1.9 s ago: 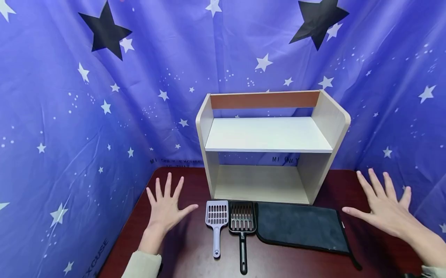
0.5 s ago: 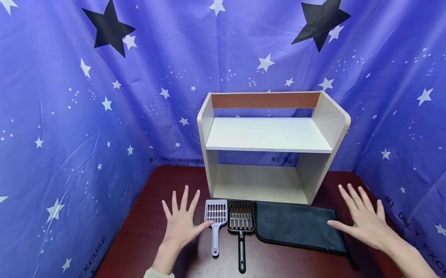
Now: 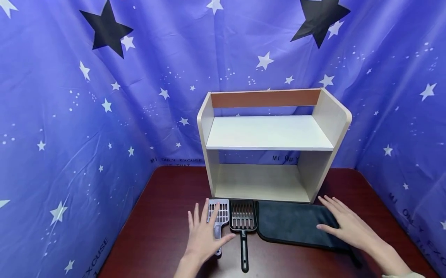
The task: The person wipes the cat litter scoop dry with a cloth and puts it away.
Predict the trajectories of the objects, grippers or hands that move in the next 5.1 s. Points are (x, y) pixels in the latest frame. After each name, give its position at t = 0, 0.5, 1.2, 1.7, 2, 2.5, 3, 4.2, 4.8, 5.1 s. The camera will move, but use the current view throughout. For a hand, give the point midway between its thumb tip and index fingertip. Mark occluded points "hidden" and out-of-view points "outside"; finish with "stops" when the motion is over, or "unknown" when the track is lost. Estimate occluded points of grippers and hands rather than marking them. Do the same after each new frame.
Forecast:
black cat litter scoop: (243, 227) (243, 227) (243, 227) (243, 227) (243, 225) (243, 227) (240, 216) (237, 206) (236, 199) (243, 200)
dark gray cloth: (302, 225) (302, 225) (302, 225) (302, 225) (302, 225) (301, 224) (300, 225) (287, 202) (287, 204) (287, 207)
left hand: (229, 220) (243, 230) (248, 241) (248, 246) (248, 246) (249, 246) (243, 235) (236, 222) (232, 218) (233, 216)
right hand: (321, 212) (310, 216) (310, 215) (308, 213) (306, 211) (305, 212) (305, 213) (300, 194) (297, 192) (294, 192)

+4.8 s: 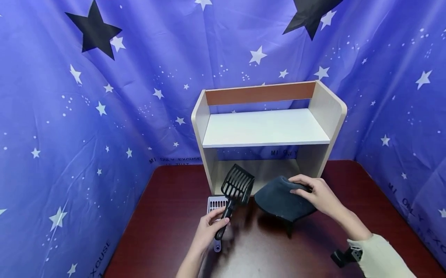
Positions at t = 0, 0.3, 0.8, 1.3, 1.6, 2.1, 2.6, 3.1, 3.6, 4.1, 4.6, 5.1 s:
black cat litter scoop: (233, 196) (241, 197) (243, 195) (250, 202) (250, 205) (252, 206) (252, 203) (250, 204) (249, 204) (249, 204) (249, 202) (252, 204)
dark gray cloth: (284, 200) (284, 203) (280, 204) (270, 204) (269, 204) (273, 204) (278, 203) (281, 201) (281, 200) (277, 202) (269, 204) (269, 206)
left hand: (231, 215) (231, 213) (234, 208) (243, 210) (243, 212) (244, 214) (242, 213) (240, 214) (238, 214) (237, 212) (240, 210) (245, 212)
right hand: (294, 187) (291, 187) (281, 189) (268, 189) (269, 188) (279, 186) (285, 184) (288, 183) (286, 182) (279, 184) (271, 187) (271, 188)

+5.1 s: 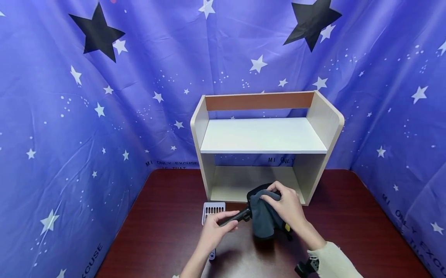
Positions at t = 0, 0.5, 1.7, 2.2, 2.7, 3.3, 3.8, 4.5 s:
dark gray cloth: (266, 214) (268, 214) (275, 210) (277, 209) (269, 211) (266, 212) (269, 210) (275, 209)
right hand: (268, 195) (271, 196) (283, 193) (286, 191) (275, 195) (271, 195) (278, 191) (285, 191)

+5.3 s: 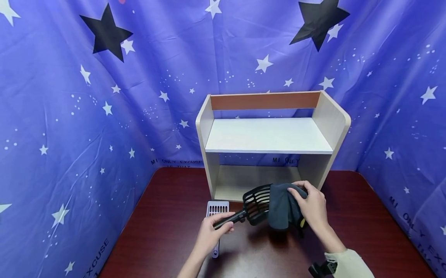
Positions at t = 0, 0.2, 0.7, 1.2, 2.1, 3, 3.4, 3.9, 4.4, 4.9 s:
black cat litter scoop: (249, 211) (245, 208) (239, 203) (245, 210) (252, 219) (252, 218) (250, 216) (248, 214) (252, 218) (254, 219)
dark gray cloth: (284, 206) (285, 205) (288, 201) (290, 199) (272, 201) (263, 206) (265, 205) (269, 204) (275, 209) (267, 210)
left hand: (237, 220) (233, 218) (227, 215) (231, 218) (238, 224) (236, 223) (234, 221) (232, 219) (236, 222) (239, 224)
right hand: (295, 187) (298, 188) (304, 188) (301, 188) (282, 189) (272, 200) (273, 200) (278, 199) (283, 198) (270, 202)

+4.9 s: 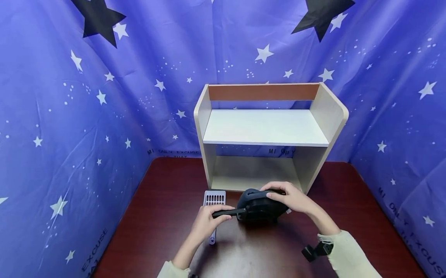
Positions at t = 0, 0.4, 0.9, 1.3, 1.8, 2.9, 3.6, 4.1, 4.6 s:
black cat litter scoop: (251, 210) (251, 207) (248, 207) (247, 205) (245, 203) (250, 210) (246, 207) (242, 207) (247, 211)
dark gray cloth: (263, 202) (263, 201) (268, 200) (274, 201) (280, 203) (262, 202) (266, 200) (272, 203) (271, 202)
left hand: (236, 215) (236, 212) (234, 210) (232, 208) (230, 207) (235, 213) (231, 210) (226, 210) (231, 213)
right hand: (267, 194) (268, 194) (273, 193) (279, 194) (284, 194) (266, 196) (273, 195) (279, 196) (280, 193)

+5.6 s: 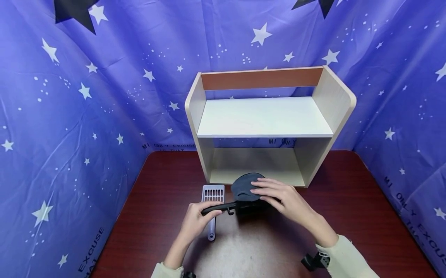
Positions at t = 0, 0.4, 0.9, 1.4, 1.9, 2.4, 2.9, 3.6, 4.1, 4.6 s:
black cat litter scoop: (242, 205) (240, 203) (239, 201) (238, 197) (240, 201) (245, 207) (244, 206) (240, 197) (232, 185) (238, 185)
dark gray cloth: (252, 189) (256, 191) (265, 194) (274, 198) (276, 201) (269, 185) (258, 193) (269, 191) (272, 198) (271, 189)
left hand: (225, 208) (223, 208) (221, 205) (220, 202) (223, 206) (229, 211) (228, 209) (223, 204) (218, 198) (228, 201)
right hand: (260, 197) (266, 193) (277, 190) (282, 190) (280, 189) (278, 175) (265, 191) (281, 185) (284, 185) (282, 178)

